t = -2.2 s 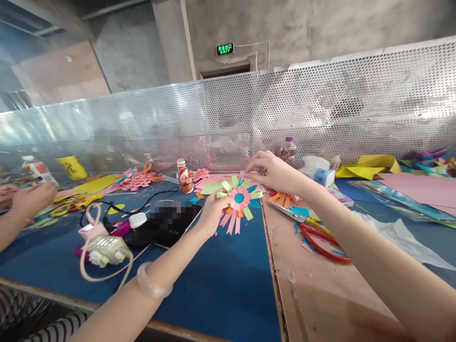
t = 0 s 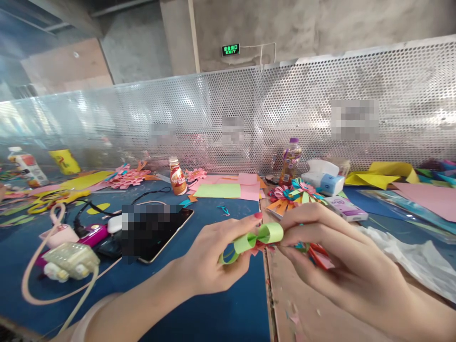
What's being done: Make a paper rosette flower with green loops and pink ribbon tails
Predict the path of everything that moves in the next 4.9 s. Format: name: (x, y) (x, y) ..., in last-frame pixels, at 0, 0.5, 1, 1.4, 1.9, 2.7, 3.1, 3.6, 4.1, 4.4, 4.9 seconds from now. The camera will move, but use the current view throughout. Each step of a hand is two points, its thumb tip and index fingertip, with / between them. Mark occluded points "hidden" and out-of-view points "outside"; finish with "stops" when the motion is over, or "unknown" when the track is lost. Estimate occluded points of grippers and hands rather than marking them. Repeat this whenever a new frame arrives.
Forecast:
paper rosette with green loops and pink tails: (256, 240) (256, 240) (257, 237) (257, 236) (255, 232) (255, 231) (255, 230) (254, 231) (253, 230) stops
left hand: (247, 251)/(263, 216) (247, 254)/(257, 211) (247, 250)/(257, 208) (245, 250)/(255, 207) (245, 244)/(251, 202) (246, 240)/(253, 201) stops
right hand: (290, 251)/(279, 249) (287, 254)/(276, 249) (285, 249)/(275, 244) (285, 249)/(275, 244) (304, 258)/(287, 261) (297, 266)/(278, 264) (297, 268)/(278, 265) (285, 256)/(276, 259) (276, 250)/(268, 256) stops

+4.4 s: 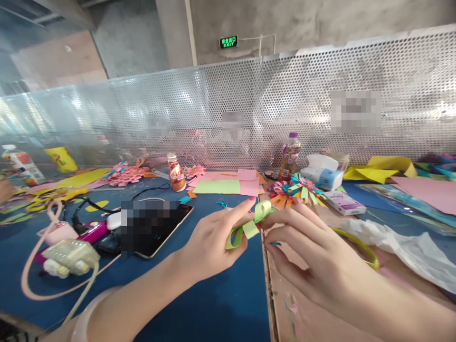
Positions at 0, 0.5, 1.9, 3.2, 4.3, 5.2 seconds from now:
paper rosette with green loops and pink tails: (254, 222) (253, 221) (251, 220) (233, 242) stops
right hand: (274, 243)/(269, 250) (275, 242)/(267, 249) (271, 245)/(267, 255) (268, 244)/(261, 246) (263, 250)/(256, 254) (257, 264)/(253, 269)

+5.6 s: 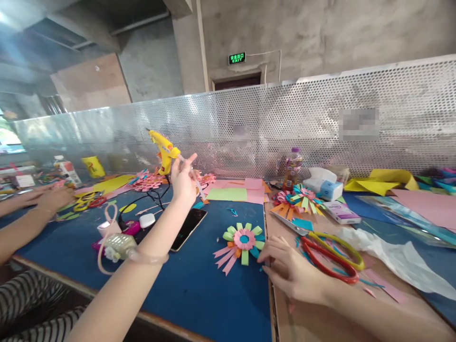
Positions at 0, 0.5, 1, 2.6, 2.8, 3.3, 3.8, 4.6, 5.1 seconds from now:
yellow hot glue gun: (165, 150) (219, 162) (269, 187) (266, 192) (253, 202) (248, 218) (245, 222) stops
left hand: (188, 159)/(185, 155) (243, 191)/(234, 175) (301, 245)/(280, 214) (209, 207)/(219, 201) (206, 201)/(214, 197) (204, 205)/(212, 201) stops
right hand: (268, 269)/(260, 268) (269, 273)/(258, 261) (261, 238)/(250, 224) (250, 209)/(243, 206) (243, 219)/(237, 216) (235, 226)/(237, 240) (234, 231)/(238, 247) (234, 233)/(235, 244) (233, 232)/(234, 244)

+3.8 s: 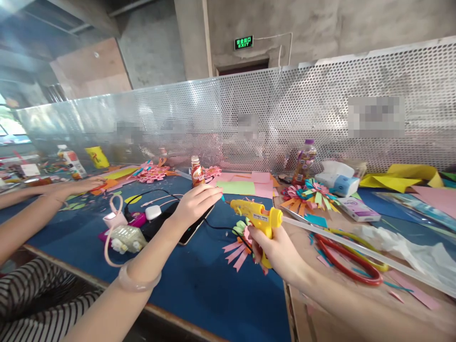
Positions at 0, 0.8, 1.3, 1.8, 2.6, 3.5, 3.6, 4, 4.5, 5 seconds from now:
yellow hot glue gun: (259, 217) (258, 217) (259, 218) (258, 218) (259, 216) (268, 180) (266, 179) (264, 176) (267, 177) (262, 174)
small blue paper loop: (223, 199) (222, 199) (223, 199) (223, 200) (222, 198) (227, 198) (236, 208) (264, 219) stops
left hand: (216, 201)/(224, 197) (216, 201)/(224, 197) (215, 199)/(223, 198) (215, 199)/(223, 198) (215, 199)/(223, 198) (221, 196)/(226, 197) (230, 204)/(236, 205) (258, 216)/(262, 217) (271, 218)/(268, 215) (265, 214)/(261, 211)
right hand: (247, 226)/(252, 243) (247, 228)/(248, 240) (246, 228)/(247, 240) (247, 229)/(247, 240) (247, 228)/(250, 240) (265, 183)/(262, 187) (263, 180)/(259, 184) (262, 180)/(255, 181) (264, 178)/(253, 182) (273, 215)/(269, 211)

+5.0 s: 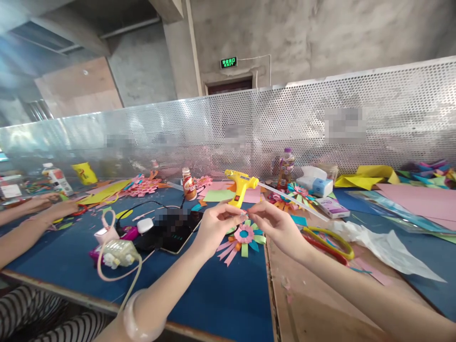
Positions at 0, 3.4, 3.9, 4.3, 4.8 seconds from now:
yellow hot glue gun: (242, 183) (139, 203) stops
small blue paper loop: (248, 221) (259, 212) (267, 232) (267, 238) (262, 222)
right hand: (253, 218)/(250, 215) (268, 216)/(264, 219) (284, 233)/(272, 233) (288, 239)/(270, 242) (267, 216)/(265, 222)

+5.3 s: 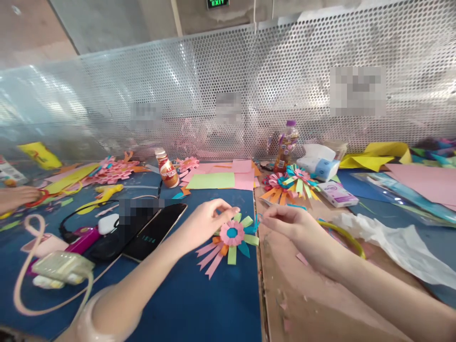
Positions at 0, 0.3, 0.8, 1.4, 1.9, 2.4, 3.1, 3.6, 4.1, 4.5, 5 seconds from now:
paper rosette with green loops and pink tails: (232, 233) (232, 232) (234, 234) (251, 249) (256, 248) stops
small blue paper loop: (256, 224) (259, 220) (261, 220) (264, 228) (264, 236) (263, 237) (260, 239) (260, 240) (260, 240) (260, 240) (259, 236)
left hand: (240, 215)/(234, 219) (231, 230)/(221, 222) (233, 226)/(226, 226) (249, 243)/(247, 241) (241, 250)/(253, 251) (241, 251)/(252, 254) (241, 249)/(251, 253) (242, 247)/(250, 254) (241, 246)/(250, 253) (242, 246)/(251, 252) (244, 243)/(252, 244)
right hand: (262, 217)/(264, 226) (265, 214)/(266, 221) (266, 214)/(269, 223) (271, 224)/(273, 231) (271, 235)/(272, 240) (273, 240)/(271, 244) (270, 242)/(267, 242) (269, 245)/(267, 245) (269, 246)/(267, 248) (269, 247)/(268, 249) (269, 238)/(267, 238)

